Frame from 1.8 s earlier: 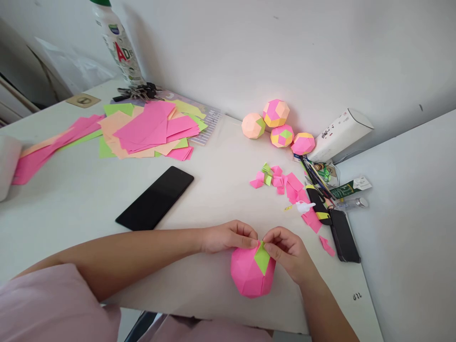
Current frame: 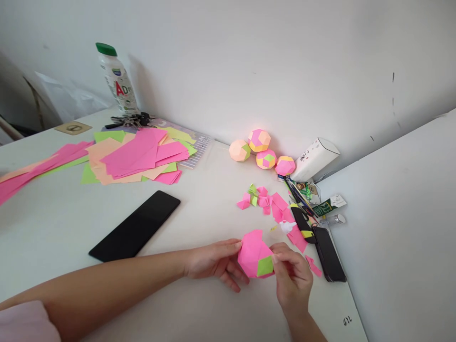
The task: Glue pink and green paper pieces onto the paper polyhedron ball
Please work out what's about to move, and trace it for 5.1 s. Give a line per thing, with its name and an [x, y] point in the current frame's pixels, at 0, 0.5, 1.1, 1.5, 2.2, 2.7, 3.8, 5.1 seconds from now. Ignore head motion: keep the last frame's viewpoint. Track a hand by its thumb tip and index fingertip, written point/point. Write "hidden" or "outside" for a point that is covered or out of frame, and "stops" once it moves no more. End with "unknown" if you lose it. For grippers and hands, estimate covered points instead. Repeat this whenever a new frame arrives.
unfinished pink paper polyhedron ball: [256, 254] [254, 244] [250, 240] [251, 243] [249, 244] stops
left hand: [246, 242]/[259, 252] [242, 239]/[254, 241] [241, 244]/[252, 230] [242, 251]/[253, 232] [243, 249]/[255, 230] [243, 251]/[256, 231] [243, 248]/[255, 234] [243, 243]/[256, 232]
right hand: [277, 257]/[277, 260] [276, 257]/[273, 254] [250, 266]/[255, 253] [247, 262]/[248, 269] [247, 263]/[252, 274] [249, 264]/[255, 279] [252, 266]/[257, 279] [249, 263]/[249, 276]

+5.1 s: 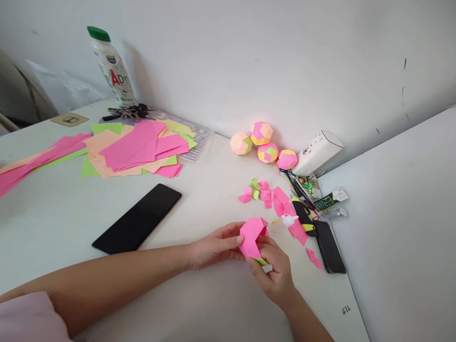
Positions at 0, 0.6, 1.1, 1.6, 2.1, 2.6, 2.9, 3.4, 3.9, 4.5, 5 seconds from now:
unfinished pink paper polyhedron ball: [253, 239] [241, 236] [244, 236] [244, 240] [244, 236] [244, 237] [245, 237] [243, 237] [244, 252] [243, 257] [244, 257]
left hand: [246, 236]/[259, 226] [229, 210]/[254, 240] [229, 214]/[253, 262] [243, 233]/[257, 227] [235, 218]/[259, 220] [242, 242]/[244, 212] [243, 252]/[247, 214] [238, 232]/[246, 216] [243, 282]/[253, 229] [243, 273]/[255, 228] [242, 265]/[253, 228]
right hand: [252, 256]/[252, 267] [266, 258]/[260, 241] [249, 257]/[249, 245] [248, 262]/[243, 249] [258, 251]/[255, 243] [257, 248]/[255, 235] [252, 249]/[253, 242] [260, 245]/[254, 243] [304, 222]/[299, 226] [328, 229]/[324, 222] [326, 234]/[330, 230]

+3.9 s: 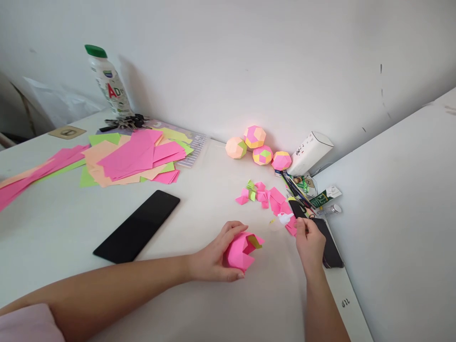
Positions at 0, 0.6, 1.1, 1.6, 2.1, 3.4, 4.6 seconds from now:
unfinished pink paper polyhedron ball: [242, 251] [242, 255] [243, 255] [243, 256] [242, 254] [239, 289] [239, 289]
small folded pink paper piece: [242, 199] [242, 199] [242, 199] [242, 199] [242, 199] [233, 195] [242, 241]
left hand: [242, 279]/[250, 228] [242, 270]/[252, 226] [241, 263]/[250, 227] [242, 268]/[252, 230] [243, 277]/[252, 229] [223, 204]/[228, 212] [243, 241]/[245, 250]
right hand: [299, 219]/[296, 223] [322, 224]/[318, 217] [320, 228]/[323, 225] [276, 219]/[280, 219] [255, 211]/[253, 214] [234, 198]/[235, 200] [274, 217]/[279, 212]

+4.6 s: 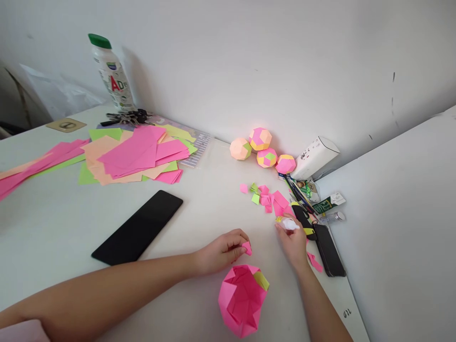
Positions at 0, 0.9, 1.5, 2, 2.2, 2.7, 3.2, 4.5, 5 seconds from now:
translucent glue bottle: [288, 224] [269, 226] [268, 229] [269, 231] [268, 231] [268, 235] [268, 235] [268, 232] [269, 230]
left hand: [247, 248]/[249, 257] [246, 239]/[248, 248] stops
right hand: [278, 223]/[282, 218] [268, 226]/[274, 219] [267, 229]/[273, 220] [267, 230]/[273, 222] [267, 231]/[273, 223] [266, 233]/[273, 225] [267, 233]/[273, 226] [267, 231]/[275, 223] [270, 228]/[276, 217]

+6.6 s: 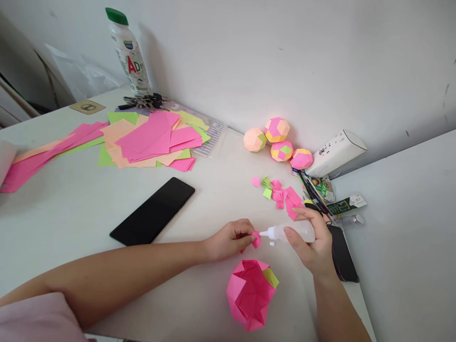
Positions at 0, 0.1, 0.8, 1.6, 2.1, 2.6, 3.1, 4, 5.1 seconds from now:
unfinished pink paper polyhedron ball: [252, 294] [252, 294] [252, 294] [250, 294] [255, 254] [245, 234] [236, 229] [234, 235] [235, 230]
translucent glue bottle: [292, 232] [290, 232] [289, 233] [283, 257] [284, 228] [278, 214] [291, 242] [284, 265] [279, 239]
small folded pink paper piece: [256, 239] [256, 239] [256, 239] [254, 228] [251, 221] hidden hidden hidden hidden
left hand: [259, 236]/[259, 247] [259, 237]/[260, 247] [258, 237]/[260, 246] [256, 225]/[254, 233] [257, 220]/[253, 226] [247, 211]/[253, 218] [242, 217]/[244, 216] [243, 217]/[241, 225] [246, 220]/[244, 224]
right hand: [287, 227]/[293, 212] [284, 227]/[291, 213] [282, 230]/[287, 214] [291, 260]/[281, 248] [298, 230]/[287, 224] [295, 216]/[284, 209] [298, 241]/[295, 232] [283, 269]/[289, 263] [288, 236]/[284, 227]

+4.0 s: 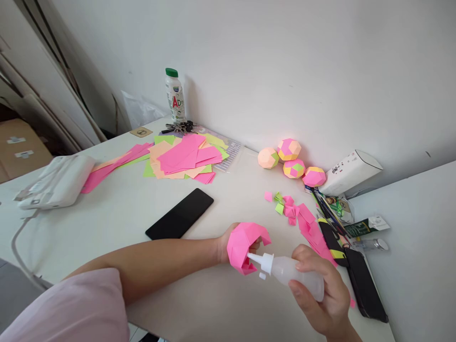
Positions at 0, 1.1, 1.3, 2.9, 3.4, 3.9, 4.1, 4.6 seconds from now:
translucent glue bottle: [292, 274] [289, 251] [289, 250] [301, 241] [292, 252] [277, 256] stops
right hand: [292, 279]/[296, 270] [297, 248]/[294, 241] [298, 246]/[292, 239] [315, 235]/[298, 236] [290, 266]/[282, 250] [276, 267]/[268, 247] [275, 267]/[270, 250] [279, 267]/[265, 250]

